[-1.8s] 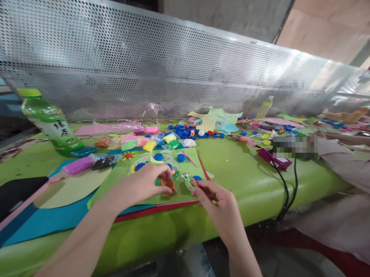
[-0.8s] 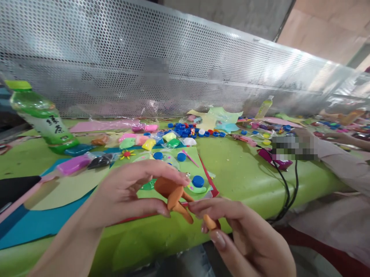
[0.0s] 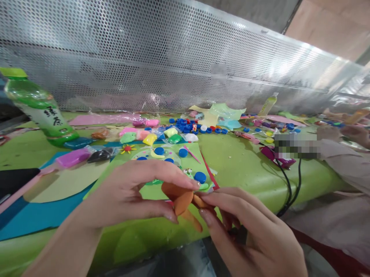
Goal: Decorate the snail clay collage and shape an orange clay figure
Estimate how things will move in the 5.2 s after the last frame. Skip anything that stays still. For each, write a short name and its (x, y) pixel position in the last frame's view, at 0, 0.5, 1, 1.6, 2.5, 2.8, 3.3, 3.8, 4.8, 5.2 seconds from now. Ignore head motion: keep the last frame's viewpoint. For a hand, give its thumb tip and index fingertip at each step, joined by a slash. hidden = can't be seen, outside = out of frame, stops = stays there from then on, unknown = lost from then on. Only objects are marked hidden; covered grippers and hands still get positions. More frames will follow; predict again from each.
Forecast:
orange clay figure: (182, 200) (183, 204) (184, 196) (187, 194) (186, 195) (185, 196) (187, 197) (188, 199) (190, 197) (190, 196)
small orange clay leg piece: (200, 202) (200, 204) (199, 197) (203, 199) (205, 195) (203, 196) (205, 196) stops
left hand: (175, 219)/(196, 187) (178, 218)/(204, 193) (178, 210)/(203, 182) (179, 203)/(202, 181) (180, 208)/(200, 182) (182, 209)/(203, 183) (182, 211)/(205, 186) (184, 211)/(204, 187) (180, 205)/(197, 185) (181, 204)/(201, 186)
right hand: (210, 211)/(201, 206) (210, 216)/(203, 206) (214, 211)/(199, 193) (214, 209)/(202, 189) (213, 200)/(209, 198) (211, 200)/(205, 200) (212, 202)/(208, 198) (212, 199)/(209, 197) (214, 198)/(209, 194) (211, 199)/(210, 192)

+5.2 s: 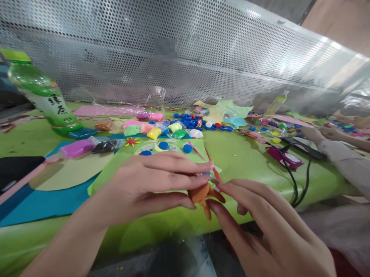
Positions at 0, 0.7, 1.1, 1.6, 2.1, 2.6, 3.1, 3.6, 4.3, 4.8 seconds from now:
orange clay figure: (200, 193) (198, 188) (195, 184) (196, 189) (192, 184) (185, 185) (186, 189) (227, 170) (225, 173) (223, 175)
small orange clay leg piece: (217, 195) (214, 188) (213, 186) hidden hidden hidden hidden hidden hidden hidden
left hand: (191, 201)/(215, 184) (191, 195)/(206, 176) (189, 198)/(217, 164) (186, 194)/(214, 171) (191, 189)/(207, 151) (193, 181)/(199, 145) (187, 169)/(192, 137) (179, 173)/(190, 133) (180, 171)/(189, 137) (177, 171)/(189, 137)
right hand: (222, 198)/(221, 190) (225, 206)/(219, 194) (224, 197)/(219, 190) (225, 200)/(222, 184) (208, 174)/(195, 176) (194, 178)/(190, 176) (197, 183)/(190, 179) (221, 180)/(224, 161) (221, 183)/(221, 164) (215, 186)/(217, 165)

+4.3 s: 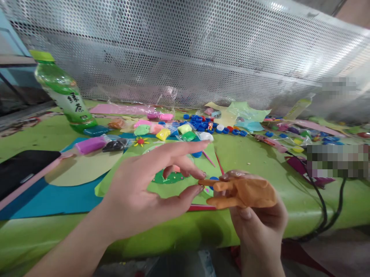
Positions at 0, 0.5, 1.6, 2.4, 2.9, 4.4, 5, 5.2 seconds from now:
orange clay figure: (247, 193) (245, 196) (253, 196) (268, 182) (267, 192) (242, 189) (239, 193) (240, 194)
left hand: (191, 182)/(205, 144) (187, 182)/(204, 146) (190, 175)/(204, 143) (204, 176)/(200, 178) (196, 187)/(194, 188) (218, 203)/(216, 191) (209, 199)/(212, 202) (212, 200)/(213, 198)
right hand: (242, 204)/(241, 180) (234, 207)/(237, 182) (244, 210)/(246, 182) (275, 190)/(269, 176) (272, 199)/(280, 191) (250, 199)/(243, 182) (245, 207)/(244, 183) (249, 210)/(250, 186)

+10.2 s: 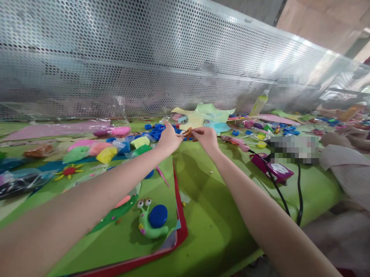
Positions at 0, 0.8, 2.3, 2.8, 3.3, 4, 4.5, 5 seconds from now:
left hand: (183, 138)/(168, 121) (190, 137)/(187, 133) (189, 132)/(186, 129) stops
right hand: (192, 132)/(189, 131) (192, 137)/(188, 137) (195, 140)/(192, 137) (195, 141)/(193, 137) (193, 144)/(192, 143) (194, 143)/(193, 143) (195, 141)/(192, 142) (191, 143)/(191, 141)

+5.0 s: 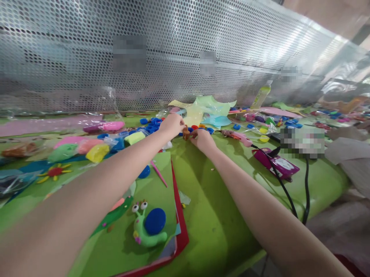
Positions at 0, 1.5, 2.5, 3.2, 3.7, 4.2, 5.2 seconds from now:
orange clay figure: (187, 133) (182, 134) (178, 133) (176, 132) (173, 132) (172, 134) (170, 134)
left hand: (187, 127)/(184, 125) (170, 130)/(170, 129) (175, 147)/(176, 123) (173, 139)/(173, 118) (167, 137)/(168, 119) (168, 140)/(167, 126) (161, 140)/(164, 129)
right hand: (190, 138)/(191, 136) (186, 135)/(192, 137) (176, 132)/(180, 133) (177, 130)/(180, 133) (173, 131)/(177, 133) (171, 134)/(175, 133) (171, 134)/(172, 134)

